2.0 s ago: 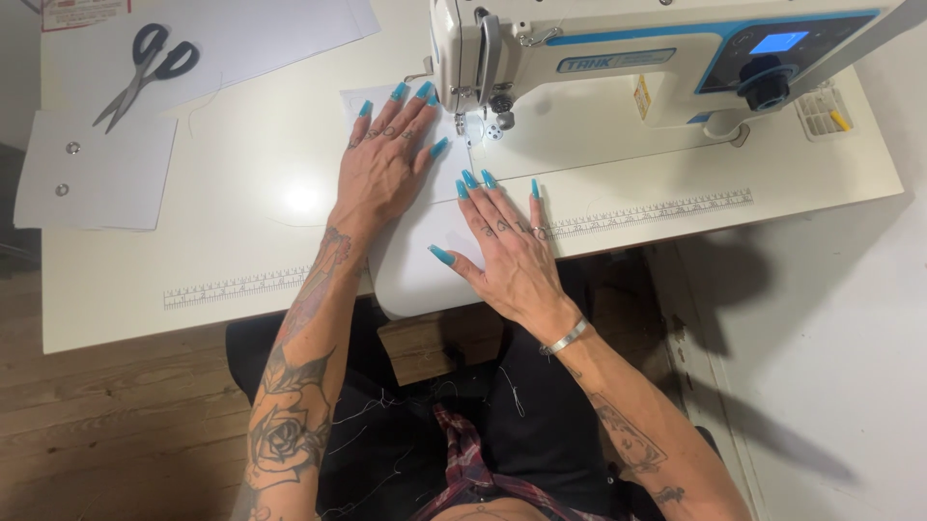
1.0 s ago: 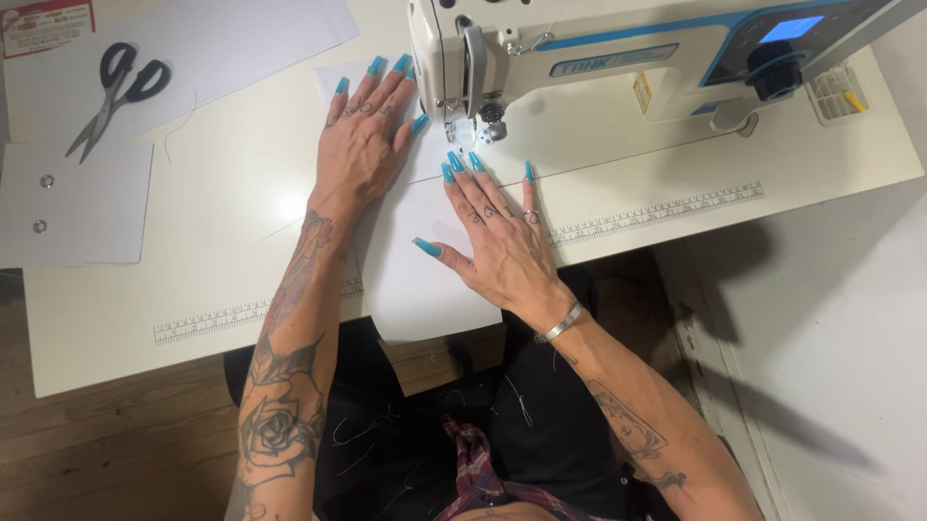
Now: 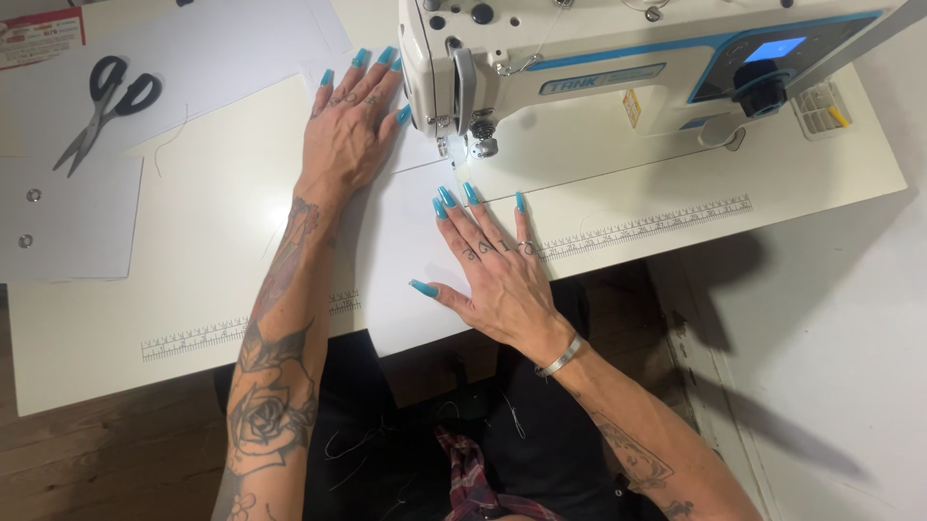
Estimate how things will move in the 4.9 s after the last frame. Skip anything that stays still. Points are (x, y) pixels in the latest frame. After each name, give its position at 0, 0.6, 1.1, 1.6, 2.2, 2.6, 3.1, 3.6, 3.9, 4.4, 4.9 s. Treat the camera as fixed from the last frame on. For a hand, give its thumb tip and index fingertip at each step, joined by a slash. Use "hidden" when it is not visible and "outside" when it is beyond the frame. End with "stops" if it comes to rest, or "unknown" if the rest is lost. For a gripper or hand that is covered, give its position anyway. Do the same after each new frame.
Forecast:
white fabric strip with two eyelets: (403, 203) (402, 193) (398, 189) (411, 189) (402, 193) (399, 194) (403, 192) (394, 188) (395, 189) (380, 247) (300, 321)
left hand: (396, 109)/(396, 68) (402, 103)/(396, 58) (402, 102)/(396, 58) (404, 98)/(401, 53) (404, 103)/(397, 55) (403, 105)/(399, 58) (402, 103)/(396, 55) (396, 100)/(394, 54) (398, 97)/(391, 46) (354, 189)/(313, 138) (278, 305)/(214, 277)
right hand: (425, 287)/(439, 214) (422, 307)/(433, 223) (422, 310)/(433, 225) (674, 175)/(712, 138) (668, 173)/(684, 149) (664, 174)/(709, 134) (662, 179)/(712, 133) (581, 249)/(585, 221) (522, 292)/(520, 263) (484, 301)/(477, 271) (206, 161)/(177, 155)

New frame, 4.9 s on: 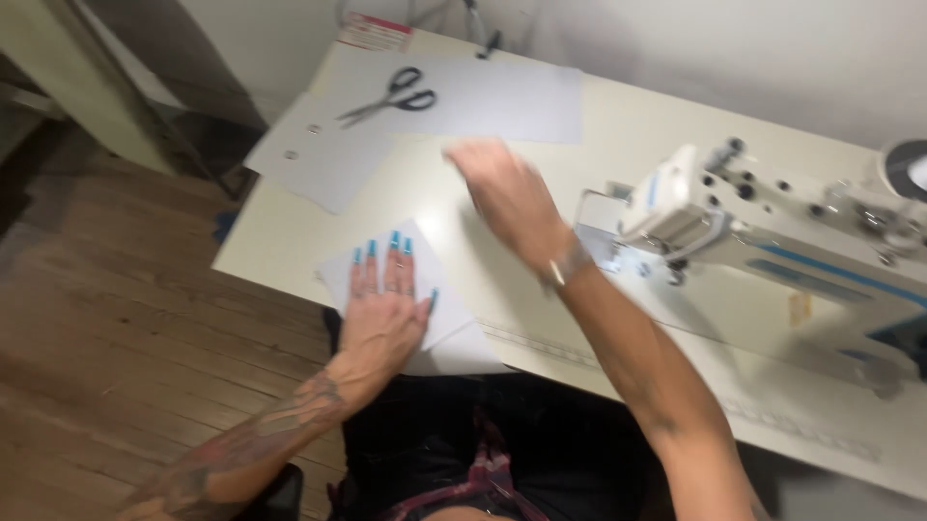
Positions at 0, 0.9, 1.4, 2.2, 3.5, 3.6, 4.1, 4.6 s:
white fabric strip with two eyelets: (442, 318) (442, 315) (439, 315) (432, 329) (620, 410) (610, 395) (670, 397) (649, 380)
black-handled scissors: (388, 98) (537, 331) (496, 363) (600, 365) (898, 413) stops
left hand: (435, 297)/(407, 251) (432, 291)/(408, 243) (429, 292)/(409, 245) (442, 304)/(446, 248) (660, 386)/(687, 367) (659, 353)/(683, 312) (541, 278)/(567, 241) (565, 453)/(605, 413)
right hand: (467, 176)/(453, 162) (533, 350)/(540, 358) (485, 380)/(503, 402) (613, 408)/(611, 391) (699, 442)/(707, 384) (679, 446)/(689, 387) (732, 445)/(733, 387) (701, 381)/(721, 339)

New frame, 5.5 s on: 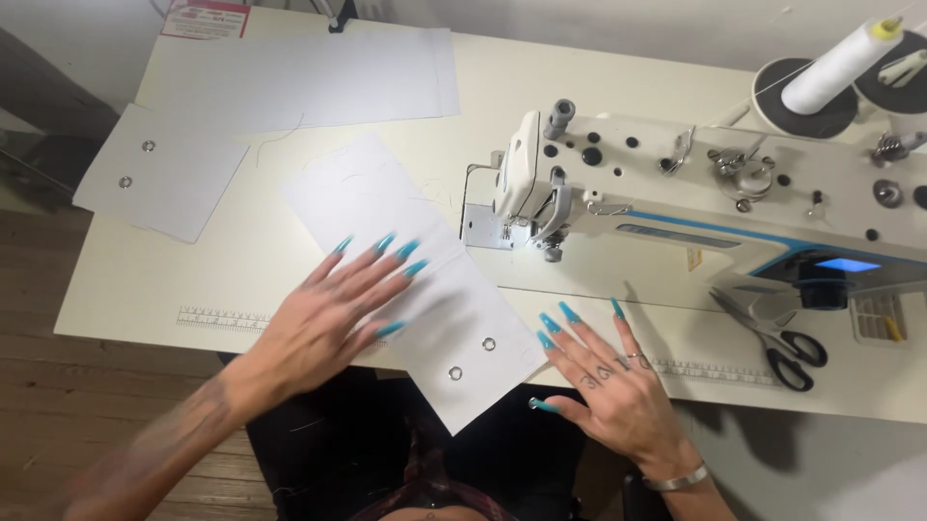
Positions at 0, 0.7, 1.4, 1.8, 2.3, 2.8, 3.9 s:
white fabric strip with two eyelets: (420, 285) (480, 306) (496, 331) (466, 299) (480, 257) (462, 213) (459, 205)
left hand: (399, 325)/(427, 274) (456, 238)/(480, 195) (469, 172)/(475, 115) (447, 320)/(453, 253) (469, 286)/(469, 222) (481, 286)/(480, 219) (471, 294)/(478, 232)
right hand: (538, 409)/(534, 343) (581, 431)/(566, 356) (614, 449)/(597, 386) (561, 423)/(541, 355) (512, 406)/(525, 335) (470, 403)/(482, 331) (469, 426)/(470, 353)

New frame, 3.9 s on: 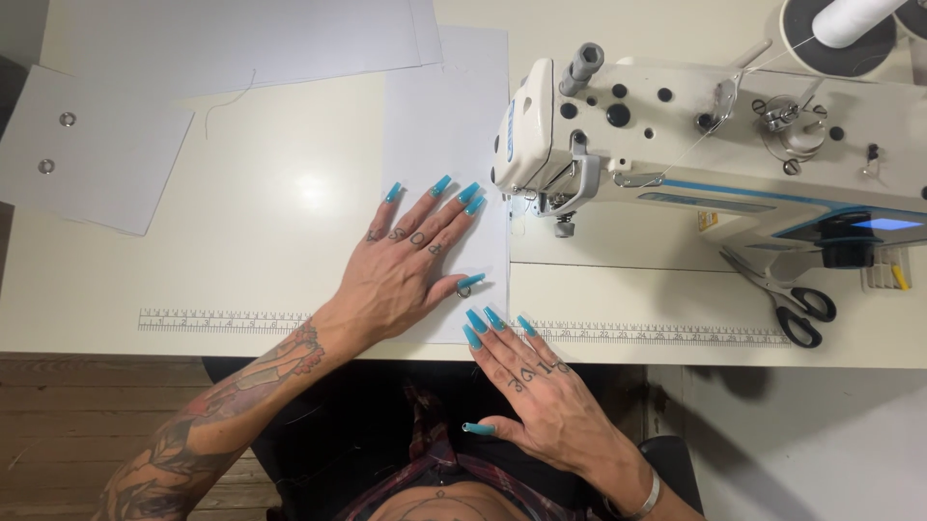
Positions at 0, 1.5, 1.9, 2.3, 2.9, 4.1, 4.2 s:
white fabric strip with two eyelets: (448, 181) (444, 181) (441, 216) (433, 242) (434, 240) (439, 216) (438, 212)
left hand: (467, 280)/(471, 210) (469, 273)/(480, 220) (495, 346)/(517, 298) (491, 401)/(506, 371) (474, 398)/(486, 379) (461, 381)/(479, 344) (464, 384)/(479, 333)
right hand: (477, 425)/(472, 345) (649, 340)/(662, 297) (629, 332)/(638, 297) (629, 357)/(640, 322) (629, 355)/(639, 320) (501, 437)/(512, 368) (514, 438)/(527, 369)

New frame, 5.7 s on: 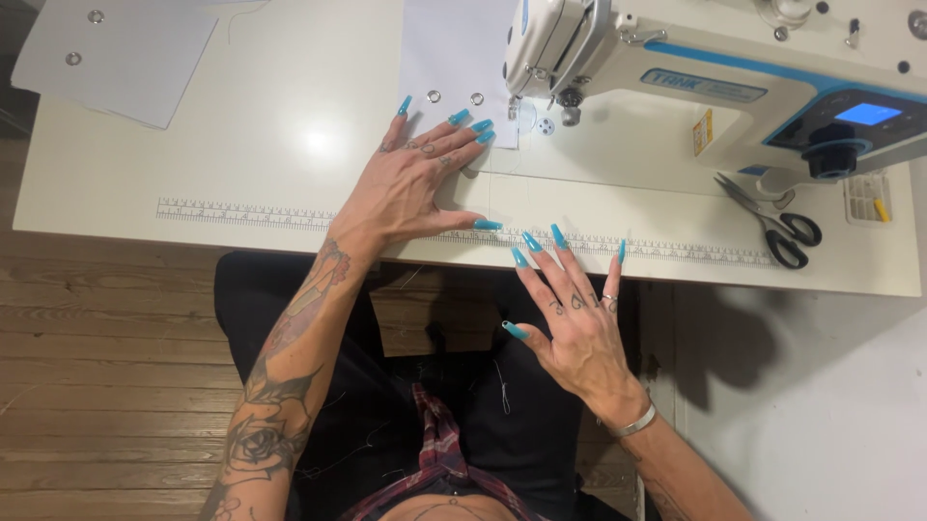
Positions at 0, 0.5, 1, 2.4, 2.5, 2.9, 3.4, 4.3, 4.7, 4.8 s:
white fabric strip with two eyelets: (456, 51) (454, 33) (445, 44) outside (455, 3) (432, 25) (373, 122) (353, 167) (352, 174) (353, 179)
black-handled scissors: (769, 221) (769, 221) (769, 221) (780, 228) (780, 238) (769, 267) (541, 299) (437, 195) (606, 213) (603, 210)
left hand: (495, 224)/(485, 144) (485, 182)/(484, 111) (481, 170)/(477, 102) (453, 100)/(475, 73) (457, 102)/(478, 76) (421, 147)/(451, 119) (362, 229)/(374, 203) (327, 176)/(354, 208) (321, 204)/(346, 210) (326, 208)/(349, 213)
right hand: (508, 331)/(517, 264) (511, 331)/(517, 262) (511, 324)/(519, 256) (795, 262)/(809, 236) (800, 266)/(812, 242) (792, 303)/(810, 272) (535, 319)/(544, 304) (435, 211)/(452, 217) (623, 239)/(644, 201) (625, 237)/(643, 208)

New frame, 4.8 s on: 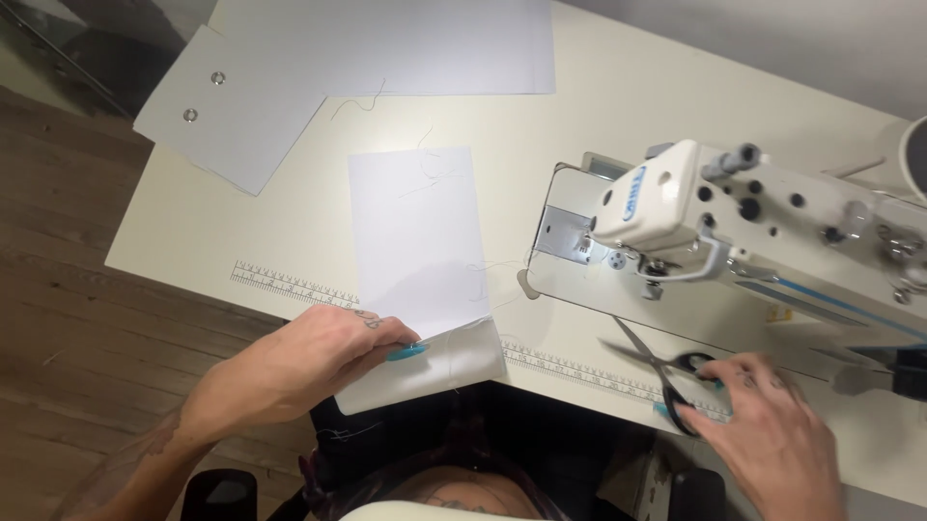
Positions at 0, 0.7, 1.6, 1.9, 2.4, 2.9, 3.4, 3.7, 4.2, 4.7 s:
white fabric strip with two eyelets: (423, 297) outside outside outside outside outside outside outside outside outside
black-handled scissors: (663, 366) (656, 369) (656, 369) (656, 369) (655, 373) (645, 346) (660, 354) (680, 348) (714, 326) (722, 361)
left hand: (396, 350)/(415, 345) outside outside outside outside outside (364, 481)/(372, 477) (348, 469)/(362, 469) (321, 452)/(320, 453) (328, 467)/(324, 477)
right hand: (683, 410)/(707, 380) outside outside outside (649, 479)/(671, 424) (668, 427)/(679, 396) (677, 432)/(702, 394) (700, 425)/(714, 390) (716, 388)/(728, 363) (733, 440)/(753, 397)

